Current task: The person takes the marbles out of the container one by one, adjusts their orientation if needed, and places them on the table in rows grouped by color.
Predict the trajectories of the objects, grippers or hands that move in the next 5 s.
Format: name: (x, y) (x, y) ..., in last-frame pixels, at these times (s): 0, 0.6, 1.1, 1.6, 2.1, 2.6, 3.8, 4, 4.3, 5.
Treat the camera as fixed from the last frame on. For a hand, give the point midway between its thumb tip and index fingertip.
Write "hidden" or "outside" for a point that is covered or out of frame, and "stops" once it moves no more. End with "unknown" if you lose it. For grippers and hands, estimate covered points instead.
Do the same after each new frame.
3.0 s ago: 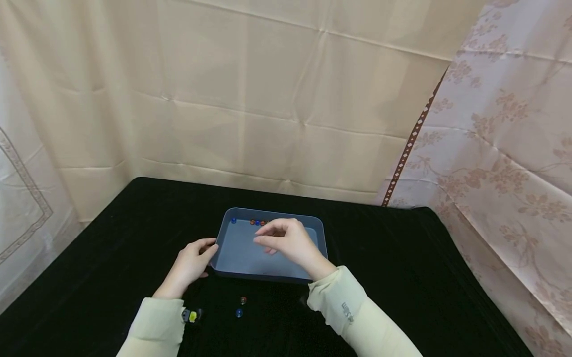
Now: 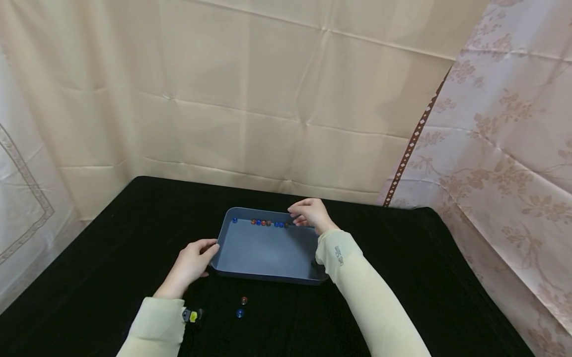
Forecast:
right hand: (289, 210) (285, 217) (284, 222) (284, 226) (284, 230) (285, 230) (284, 222) (286, 220) (289, 218) (292, 214)

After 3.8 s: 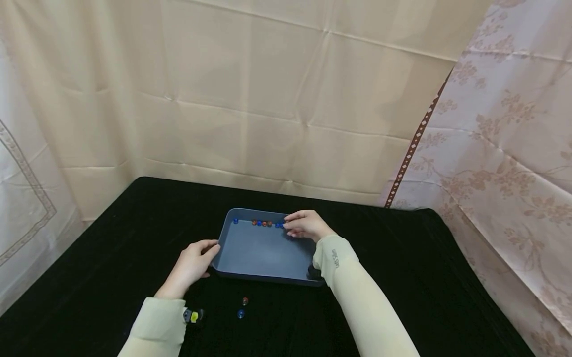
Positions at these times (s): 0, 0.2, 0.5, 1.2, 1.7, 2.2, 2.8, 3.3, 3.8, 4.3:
red glass marble: (287, 222) (289, 220) (292, 219) (293, 216) (292, 225) (287, 237) (282, 251) (279, 263) (275, 276) (273, 289)
right hand: (286, 223) (288, 221) (291, 219) (293, 215) (291, 226) (286, 238) (280, 251) (278, 264) (273, 278) (271, 290)

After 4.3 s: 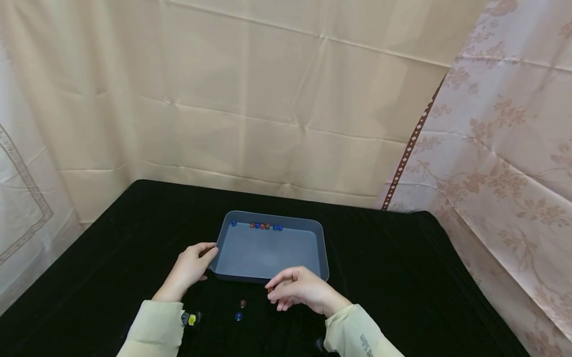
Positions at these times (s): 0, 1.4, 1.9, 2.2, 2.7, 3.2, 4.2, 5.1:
red glass marble: (271, 291) (260, 304) stops
right hand: (269, 292) (256, 307) (256, 308) (255, 307) (256, 306) (262, 299) (268, 263) (272, 239)

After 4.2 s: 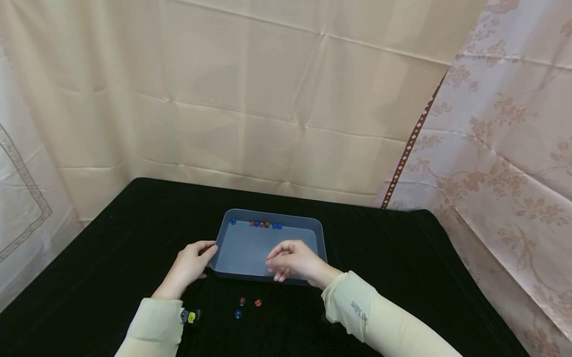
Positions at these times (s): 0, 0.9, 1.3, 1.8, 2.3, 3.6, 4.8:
right hand: (268, 261) (272, 237) (274, 230) (281, 223) (286, 220) (278, 218) (277, 227)

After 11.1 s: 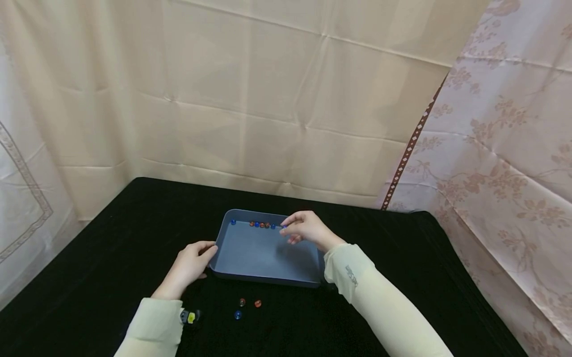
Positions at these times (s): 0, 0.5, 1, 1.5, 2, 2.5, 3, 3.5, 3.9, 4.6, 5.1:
blue glass marble: (283, 228) (287, 232) (285, 240) (285, 247) (286, 251) (288, 256) (287, 259) (287, 262) (284, 269) (273, 286) (267, 293)
right hand: (283, 228) (286, 233) (285, 243) (283, 249) (284, 252) (286, 258) (286, 260) (285, 264) (281, 271) (271, 288) (265, 297)

